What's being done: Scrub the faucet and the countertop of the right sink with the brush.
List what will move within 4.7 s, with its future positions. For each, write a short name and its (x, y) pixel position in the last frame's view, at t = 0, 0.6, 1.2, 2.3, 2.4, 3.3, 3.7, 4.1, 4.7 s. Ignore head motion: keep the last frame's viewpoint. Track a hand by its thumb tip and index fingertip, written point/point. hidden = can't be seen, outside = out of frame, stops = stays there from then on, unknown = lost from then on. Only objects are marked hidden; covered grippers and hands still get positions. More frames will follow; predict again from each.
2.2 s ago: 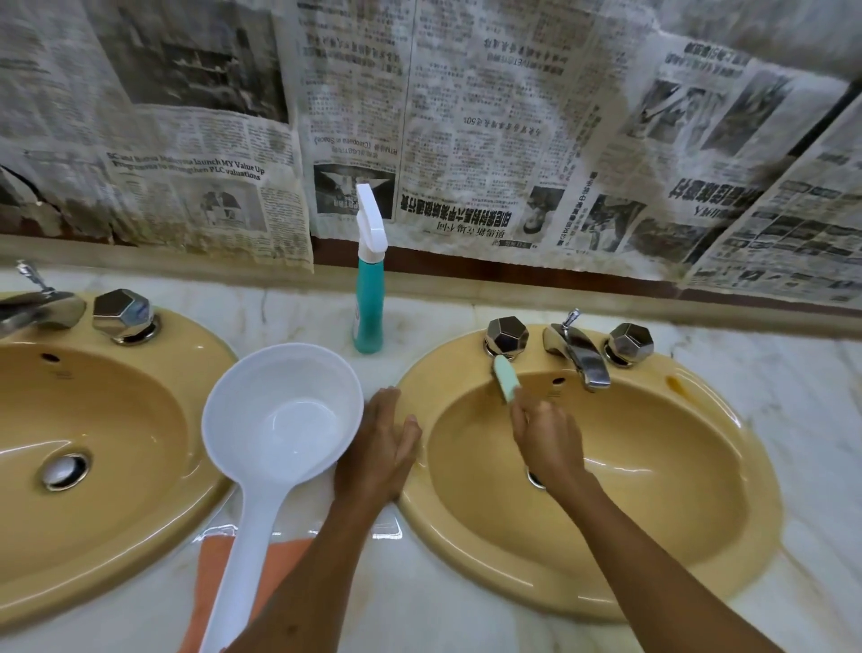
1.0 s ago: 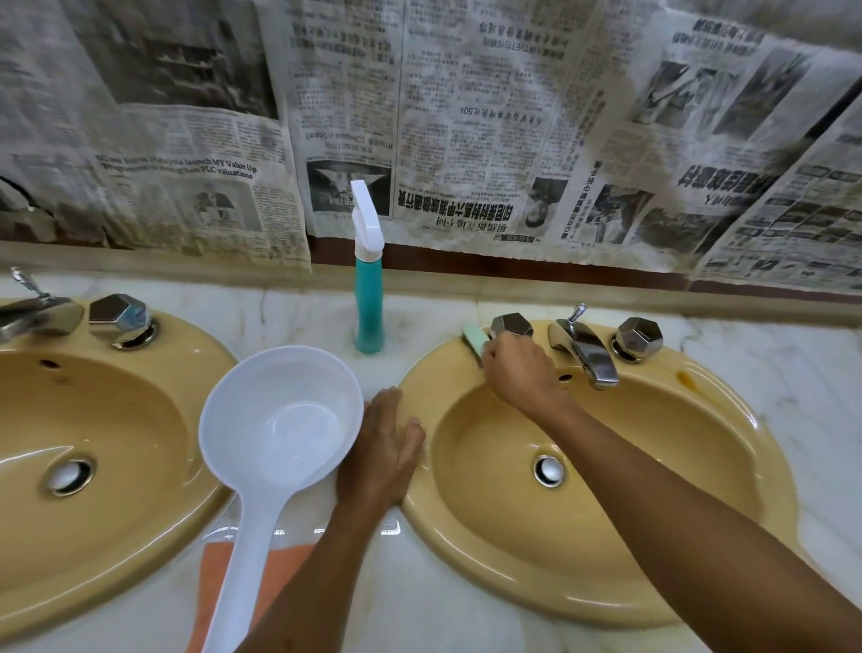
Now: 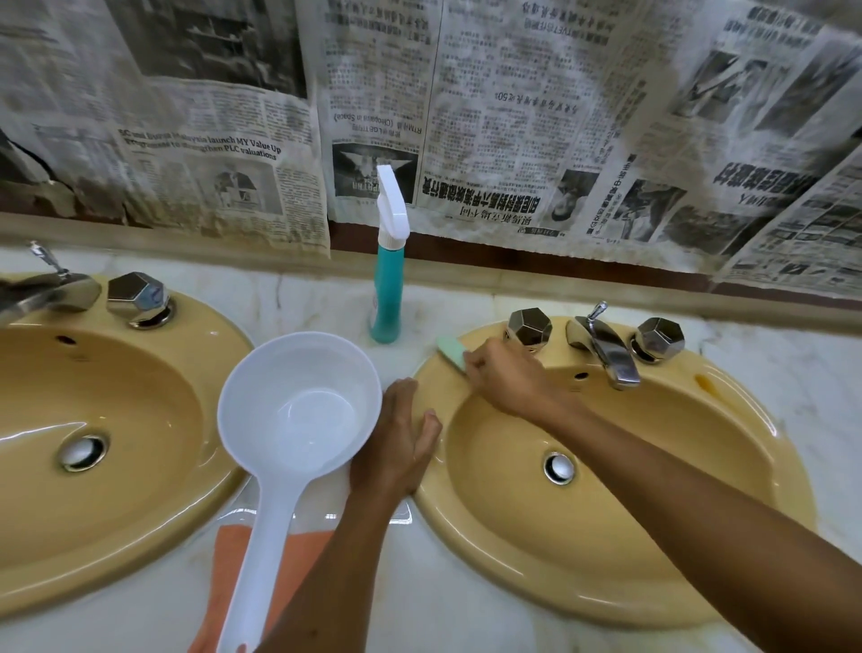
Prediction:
pale green scrub brush: (455, 354) (490, 394) (463, 373) (470, 332) (443, 370) (485, 386) (452, 364) (449, 328) (460, 364)
right hand: (476, 364)/(473, 379) (502, 414)/(496, 413) (483, 384)/(484, 397) (489, 344)/(488, 364) (460, 379)/(459, 387) (496, 402)/(486, 396) (474, 373)/(475, 388) (467, 332)/(466, 333) (476, 375)/(472, 377)

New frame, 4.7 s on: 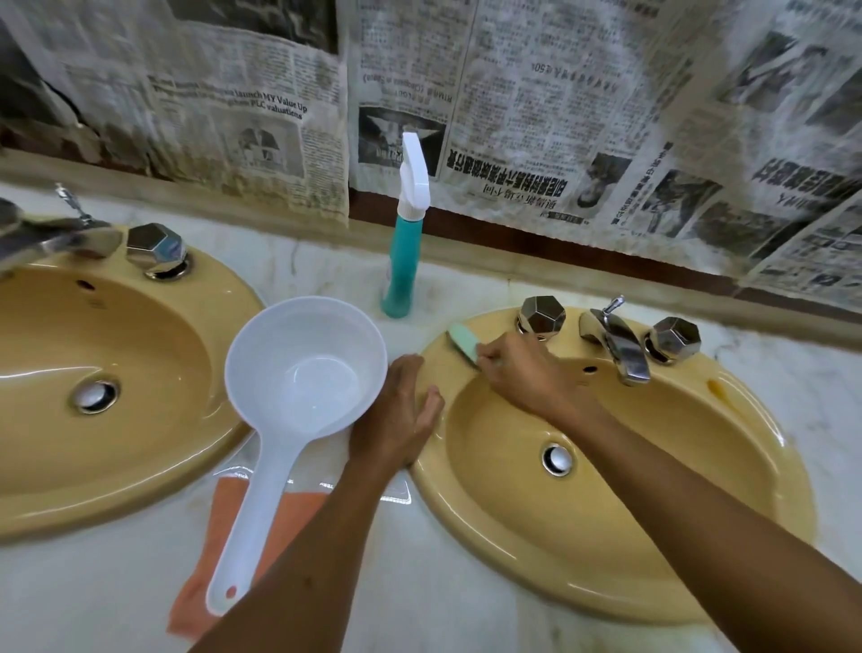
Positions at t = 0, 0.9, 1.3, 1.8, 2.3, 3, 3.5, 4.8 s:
pale green scrub brush: (467, 345) (478, 361) (460, 302) (457, 326) (491, 379) (490, 366) (459, 342) (483, 361)
right hand: (483, 357)/(478, 359) (495, 373)/(490, 389) (480, 315)/(474, 319) (481, 341)/(476, 344) (505, 392)/(490, 378) (506, 376)/(496, 379) (482, 355)/(476, 358) (502, 372)/(495, 382)

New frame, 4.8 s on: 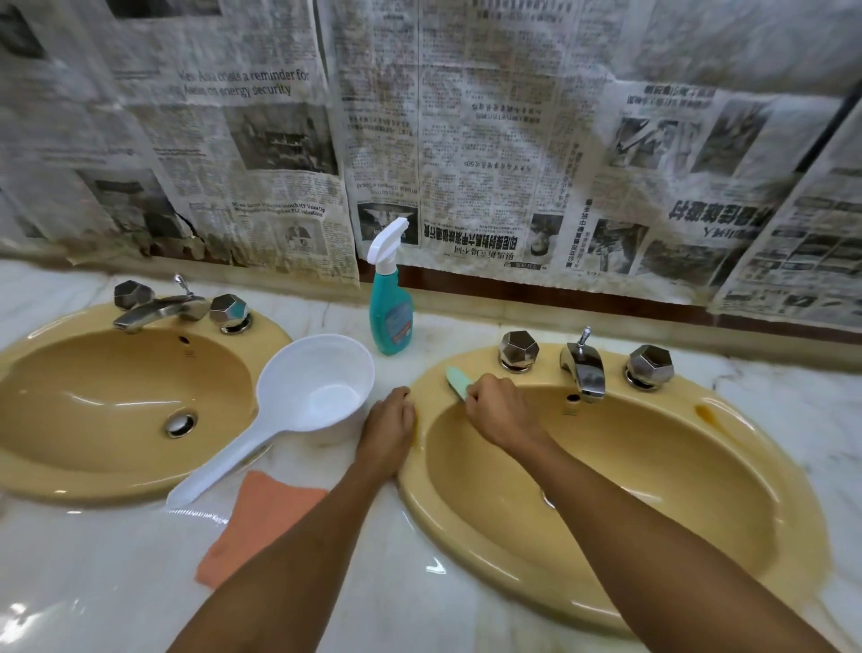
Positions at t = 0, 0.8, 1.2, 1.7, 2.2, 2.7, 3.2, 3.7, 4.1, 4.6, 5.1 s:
pale green scrub brush: (461, 385) (451, 389) (452, 364) (414, 385) (438, 364) (451, 404) (415, 406) (422, 366) (407, 399) (457, 396) (443, 413)
left hand: (409, 399)/(407, 389) (371, 479)/(381, 447) (374, 475)/(383, 439) (375, 477)/(383, 441) (374, 475)/(383, 442) (374, 477)/(386, 445) (374, 478)/(387, 452) (375, 475)/(388, 450) stops
right hand: (476, 394)/(474, 404) (464, 398)/(465, 407) (467, 369)/(467, 383) (426, 383)/(431, 375) (453, 370)/(456, 382) (462, 417)/(455, 420) (425, 408)/(432, 420) (439, 371)/(445, 382) (420, 404)/(420, 410) (467, 413)/(459, 419) (453, 420)/(452, 409)

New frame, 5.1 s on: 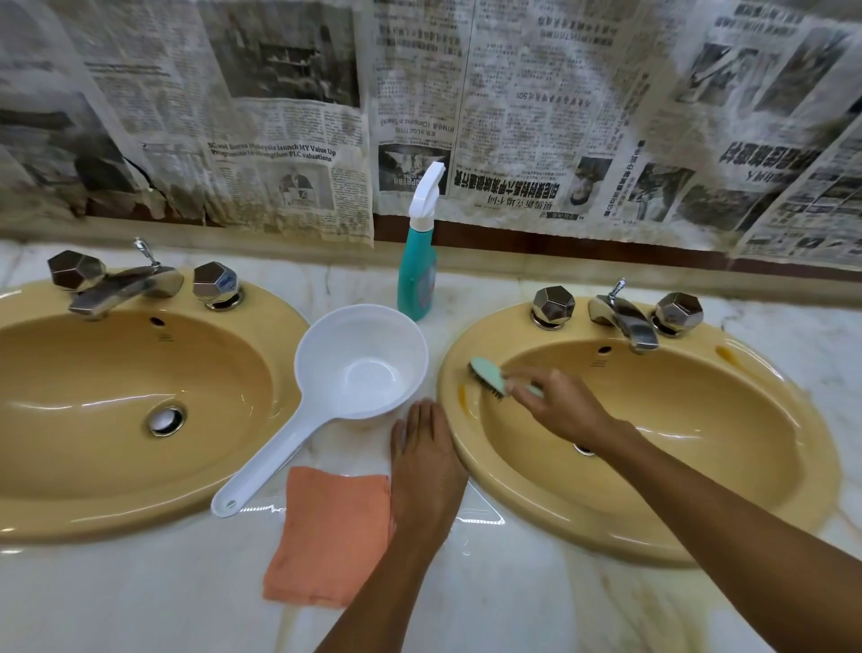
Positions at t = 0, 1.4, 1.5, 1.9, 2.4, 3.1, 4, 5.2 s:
pale green scrub brush: (494, 378) (472, 369) (482, 340) (465, 370) (473, 400) (469, 395) (458, 400) (452, 367)
right hand: (509, 385)/(501, 374) (479, 349)/(493, 348) (492, 325)/(504, 330) (469, 347)/(471, 345) (476, 371)/(482, 372) (486, 393)/(509, 406) (475, 399)/(489, 399) (468, 362)/(472, 341)

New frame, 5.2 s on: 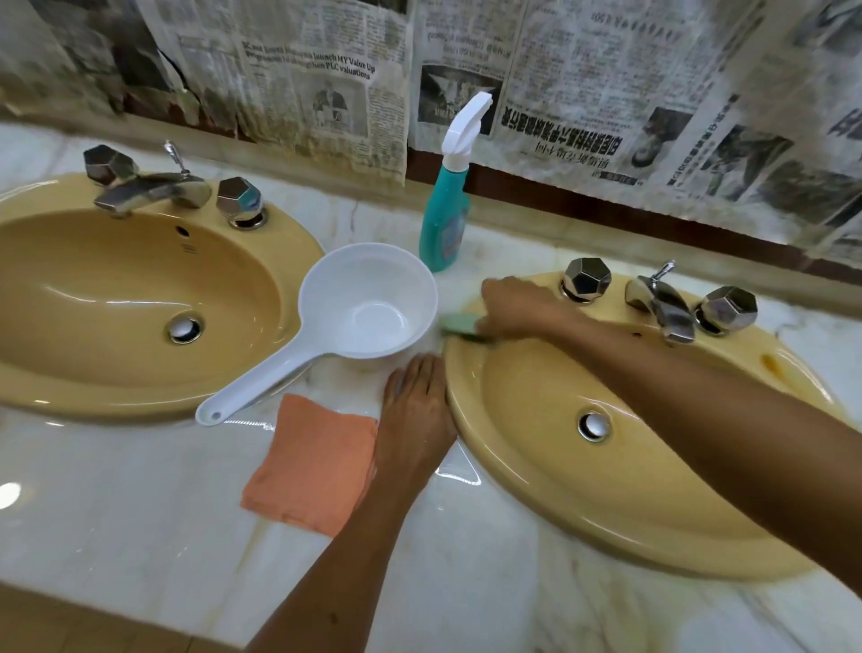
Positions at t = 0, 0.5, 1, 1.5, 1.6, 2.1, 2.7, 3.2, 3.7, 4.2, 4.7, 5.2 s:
pale green scrub brush: (463, 324) (464, 404) (483, 371) (478, 378) (474, 370) (484, 411) (436, 444) (449, 439) (442, 421) (436, 414) (430, 402) (508, 461)
left hand: (431, 406)/(434, 370) (415, 414)/(423, 377) (425, 409)/(434, 389) (426, 408)/(435, 389) (423, 416)/(433, 384) (394, 407)/(424, 378) (393, 403)/(412, 377) (382, 407)/(405, 370) (384, 412)/(409, 376) (390, 404)/(411, 361) (390, 404)/(412, 364) (436, 418)/(430, 369)
right hand: (481, 323)/(490, 301) (476, 392)/(498, 374) (488, 373)/(500, 394) (488, 383)/(504, 389) (480, 376)/(496, 385) (501, 418)/(518, 422) (431, 481)/(438, 503) (447, 457)/(457, 491) (433, 440)/(440, 470) (421, 432)/(424, 451) (420, 420)/(433, 431) (540, 477)/(558, 472)

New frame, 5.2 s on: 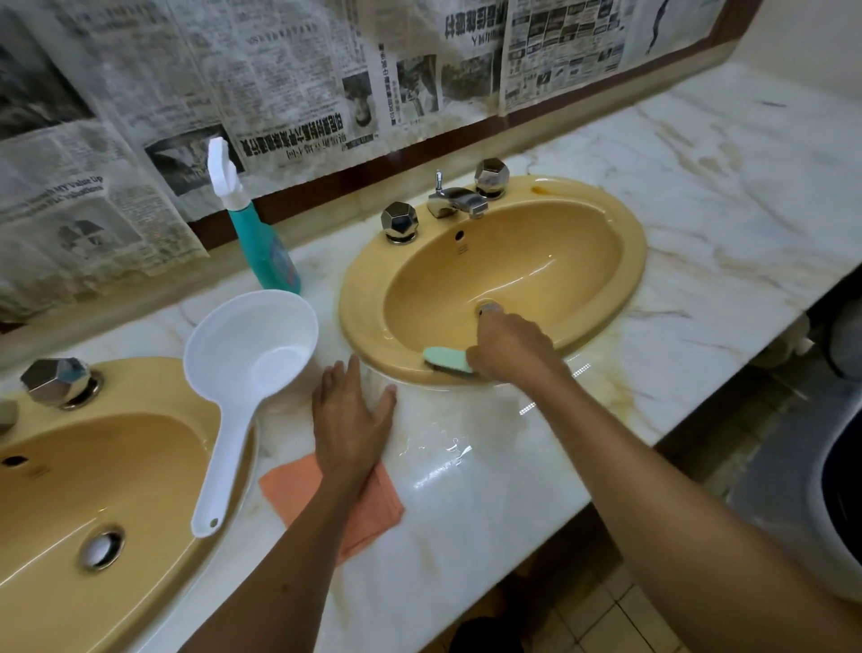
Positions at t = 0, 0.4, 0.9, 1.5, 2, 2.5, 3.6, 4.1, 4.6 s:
pale green scrub brush: (453, 359) (456, 348) (442, 345) (422, 357) (438, 361) (455, 406) (445, 397) (457, 400) (427, 394)
left hand: (387, 387)/(353, 364) (393, 385)/(361, 357) (396, 385)/(362, 356) (395, 384)/(361, 356) (398, 385)/(361, 359) (396, 385)/(361, 358) (360, 391)/(357, 363) (360, 399)/(355, 356) (363, 398)/(356, 363)
right hand: (478, 348)/(485, 337) (471, 340)/(480, 337) (457, 342)/(466, 340) (451, 341)/(453, 343) (470, 348)/(461, 352) (473, 430)/(469, 405) (479, 422)/(480, 433) (490, 409)/(495, 417) (454, 433)/(458, 431)

